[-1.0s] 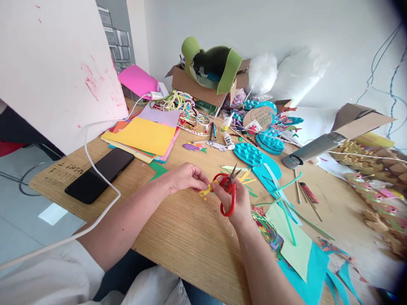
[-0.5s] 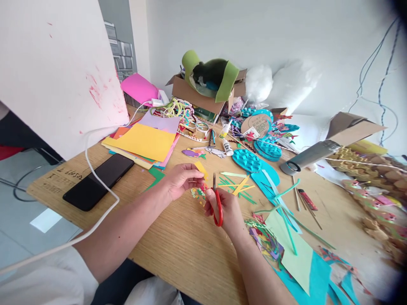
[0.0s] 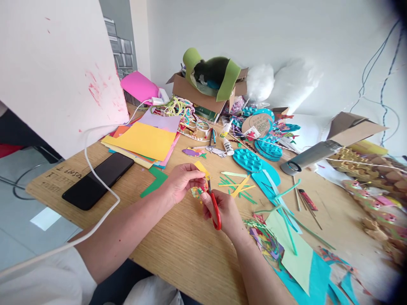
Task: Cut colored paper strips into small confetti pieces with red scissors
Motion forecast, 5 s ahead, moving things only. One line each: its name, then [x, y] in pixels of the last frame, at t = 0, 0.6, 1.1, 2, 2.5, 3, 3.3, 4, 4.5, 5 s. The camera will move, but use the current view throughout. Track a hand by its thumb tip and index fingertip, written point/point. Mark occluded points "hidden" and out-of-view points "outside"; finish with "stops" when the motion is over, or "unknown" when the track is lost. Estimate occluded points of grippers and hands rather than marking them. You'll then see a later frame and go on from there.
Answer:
left hand: [206, 175]/[202, 174] [210, 182]/[206, 177] [210, 184]/[207, 176] [211, 184]/[209, 183] [211, 183]/[208, 183] [211, 184]/[209, 184] [211, 184]/[209, 184] [211, 185]/[210, 186] [211, 185]/[211, 186] [211, 185]/[207, 186]

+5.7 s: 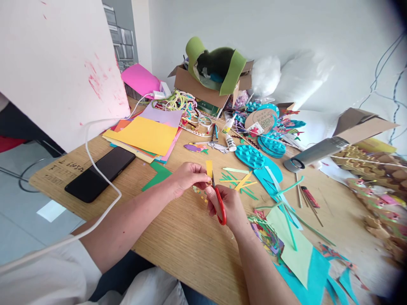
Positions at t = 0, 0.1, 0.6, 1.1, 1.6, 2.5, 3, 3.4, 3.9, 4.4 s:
short yellow paper strip: [209, 169] [209, 169] [211, 169] [211, 170] [214, 171] [217, 174] [217, 177] [218, 178] [217, 183] [218, 183]

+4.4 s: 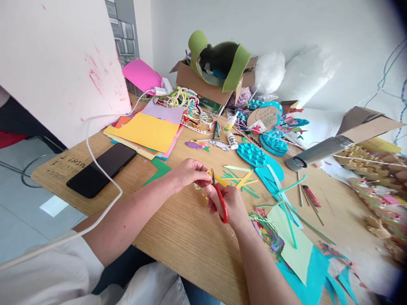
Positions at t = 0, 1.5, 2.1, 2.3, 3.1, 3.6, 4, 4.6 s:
short yellow paper strip: [219, 180] [213, 175] stops

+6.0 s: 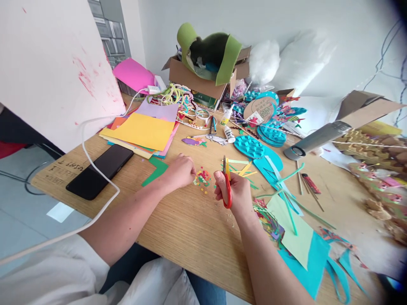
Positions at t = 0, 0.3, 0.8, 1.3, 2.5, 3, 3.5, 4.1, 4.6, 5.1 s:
red-handled scissors: [227, 183] [223, 187] [210, 195] [225, 180] [215, 188] stops
short yellow paper strip: [227, 168] [222, 171] [208, 179] [212, 163] [201, 154] [203, 154] [205, 157] [203, 158] [202, 160] [203, 162]
left hand: [192, 174]/[195, 179] [199, 159]/[201, 159] [207, 176]/[209, 180] [211, 166]/[208, 166] [211, 161]/[211, 166] [210, 161]/[211, 166] [211, 164]/[212, 171] [210, 164]/[207, 167] [209, 168]/[207, 168] [211, 170]/[208, 171]
right hand: [212, 172]/[217, 186] [206, 177]/[215, 190] [198, 187]/[211, 193] [210, 173]/[215, 179] [199, 179]/[209, 195] stops

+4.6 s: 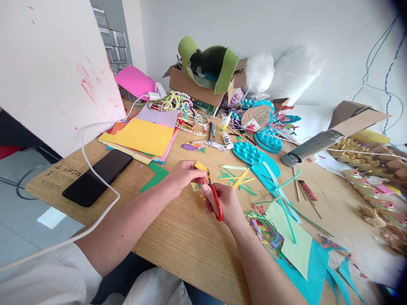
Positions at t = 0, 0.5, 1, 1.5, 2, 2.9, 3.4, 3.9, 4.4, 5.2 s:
short yellow paper strip: [202, 167] [202, 169] [202, 169] [203, 169] [203, 169] [205, 168] [208, 168] [208, 169] stops

